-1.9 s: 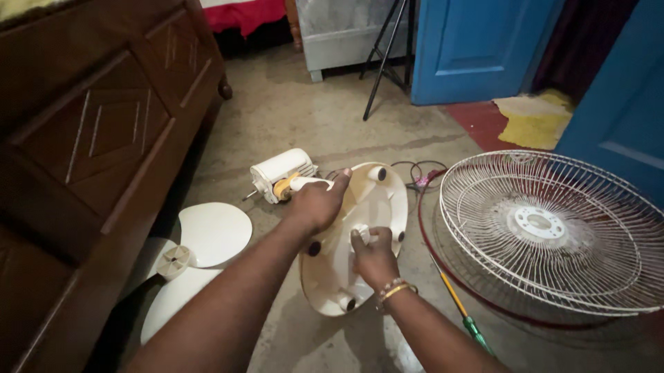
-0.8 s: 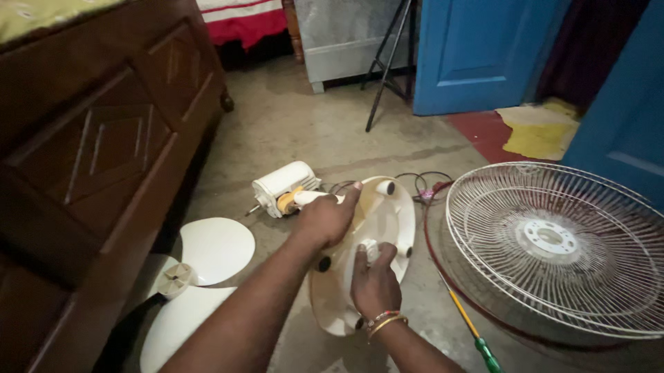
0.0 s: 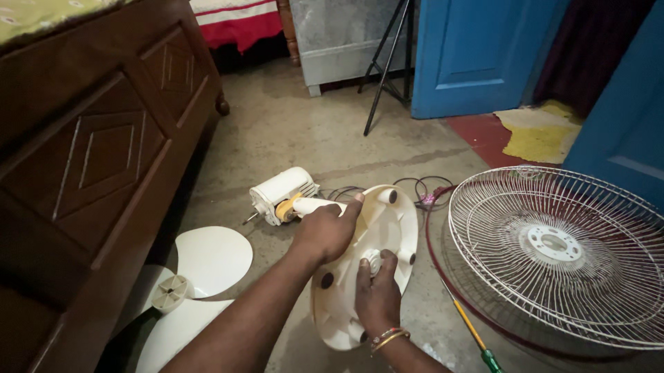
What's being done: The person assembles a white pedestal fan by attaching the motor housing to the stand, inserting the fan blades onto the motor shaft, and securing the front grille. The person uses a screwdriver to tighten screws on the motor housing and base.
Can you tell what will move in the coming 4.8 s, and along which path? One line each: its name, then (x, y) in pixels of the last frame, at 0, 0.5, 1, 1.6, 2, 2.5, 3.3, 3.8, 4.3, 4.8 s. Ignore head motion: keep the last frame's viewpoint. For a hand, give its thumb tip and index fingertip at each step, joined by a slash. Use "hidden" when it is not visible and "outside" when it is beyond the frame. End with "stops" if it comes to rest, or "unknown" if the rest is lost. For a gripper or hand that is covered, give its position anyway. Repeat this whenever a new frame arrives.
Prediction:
left hand: (359, 196)/(340, 221) (357, 198)/(340, 224) (370, 271)/(370, 262) (373, 275)/(368, 264) (374, 275)/(367, 266) (375, 270)/(370, 255) (357, 256)/(359, 246) (379, 278)/(379, 257) (361, 185)/(341, 202) (361, 195)/(353, 195)
right hand: (364, 261)/(383, 251) (363, 264)/(384, 249) (355, 304)/(380, 286) (344, 318)/(374, 282) (343, 309)/(372, 280) (346, 307)/(371, 274) (346, 312)/(374, 277) (345, 314)/(368, 283) (382, 243)/(388, 254) (367, 250)/(387, 252)

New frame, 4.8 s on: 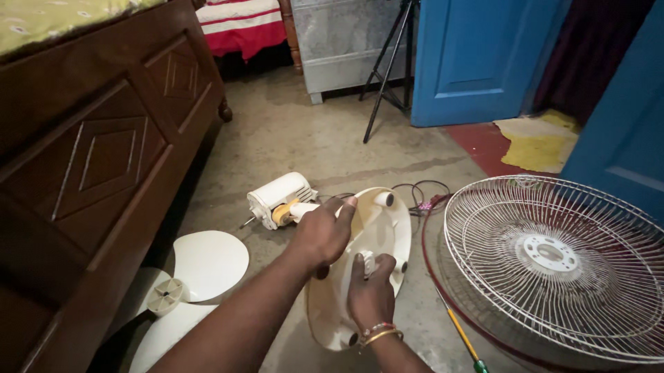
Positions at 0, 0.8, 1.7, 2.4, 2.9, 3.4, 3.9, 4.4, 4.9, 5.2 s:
white fan body with oval base and motor: (353, 248) (352, 247) (350, 247) (353, 245) (349, 243) (340, 226) (339, 228) (349, 241) (351, 249) (350, 254)
white plastic locking knob: (366, 263) (367, 262) (366, 263) (366, 262) (365, 260) (360, 242) (359, 243) (366, 257) (366, 268) (365, 273)
left hand: (350, 201)/(345, 201) (356, 197)/(347, 199) (350, 200)/(347, 199) (352, 199)/(346, 200) (357, 191)/(346, 206) (331, 164)/(325, 189) (327, 167)/(326, 186) (346, 190)/(340, 204) (354, 199)/(345, 204) (354, 202)/(346, 205)
right hand: (358, 257)/(379, 259) (359, 257)/(378, 256) (356, 265)/(375, 252) (371, 256)/(379, 256) (357, 259)/(378, 254) (348, 240)/(370, 229) (349, 247)/(368, 231) (357, 272)/(373, 246) (356, 279)/(370, 253) (352, 282)/(370, 256)

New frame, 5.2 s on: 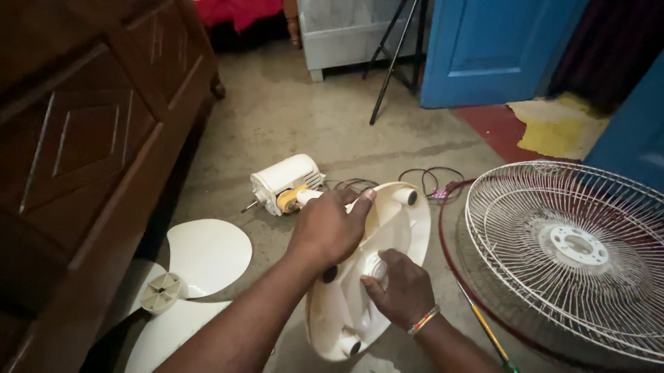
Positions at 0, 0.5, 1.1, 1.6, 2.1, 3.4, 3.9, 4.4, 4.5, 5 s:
left hand: (371, 193)/(359, 195) (372, 197)/(355, 196) (372, 195)/(352, 195) (372, 195)/(355, 201) (363, 187)/(353, 199) (370, 194)/(357, 207) (369, 194)/(356, 206) (375, 193)/(358, 204) (377, 193)/(353, 208) (376, 188)/(360, 195)
right hand: (362, 278)/(382, 250) (405, 267)/(411, 271) (377, 250)/(390, 264) (378, 249)/(379, 270) (379, 239)/(388, 255) (377, 253)/(392, 263) (374, 258)/(392, 261) (367, 273)/(389, 249) (369, 273)/(390, 247) (405, 259)/(401, 269)

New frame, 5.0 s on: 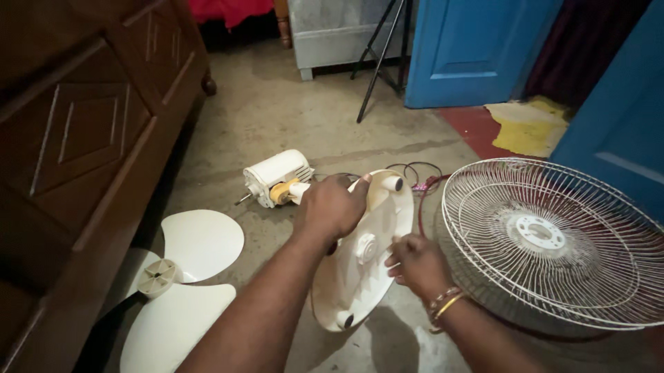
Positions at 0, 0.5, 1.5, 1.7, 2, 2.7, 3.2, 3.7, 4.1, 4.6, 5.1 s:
right hand: (394, 245)/(391, 254) (365, 242)/(375, 243) (362, 260)/(368, 232) (361, 264)/(383, 230) (374, 232)/(375, 244) (358, 242)/(375, 238) (364, 235)/(378, 236) (359, 253)/(378, 238) (360, 261)/(375, 232) (358, 253)/(376, 236) (364, 241)/(386, 232)

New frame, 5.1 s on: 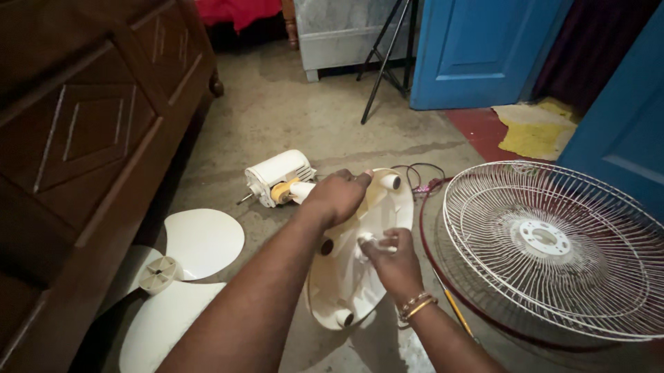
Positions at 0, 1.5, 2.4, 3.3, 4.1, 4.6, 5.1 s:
right hand: (363, 244)/(385, 235) (365, 243)/(383, 238) (357, 259)/(381, 230) (357, 261)/(372, 233) (362, 241)/(373, 246) (361, 242)/(372, 244) (359, 240)/(375, 241)

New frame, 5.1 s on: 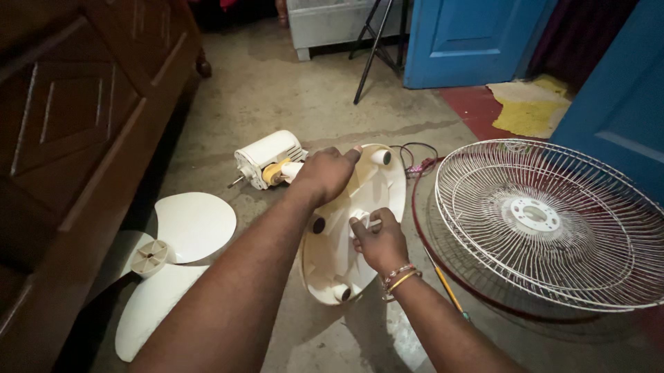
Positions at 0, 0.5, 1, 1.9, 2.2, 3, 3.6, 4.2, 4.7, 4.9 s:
left hand: (357, 148)/(339, 160) (355, 149)/(339, 161) (356, 148)/(340, 160) (355, 147)/(337, 160) (358, 150)/(339, 159) (354, 169)/(343, 169) (358, 166)/(346, 169) stops
right hand: (351, 220)/(366, 221) (354, 238)/(362, 211) (359, 219)/(366, 226) (357, 232)/(371, 209) (354, 217)/(363, 222) (349, 221)/(364, 223) (369, 230)/(380, 212) (350, 229)/(368, 219) (367, 226)/(378, 209) (368, 229)/(371, 215)

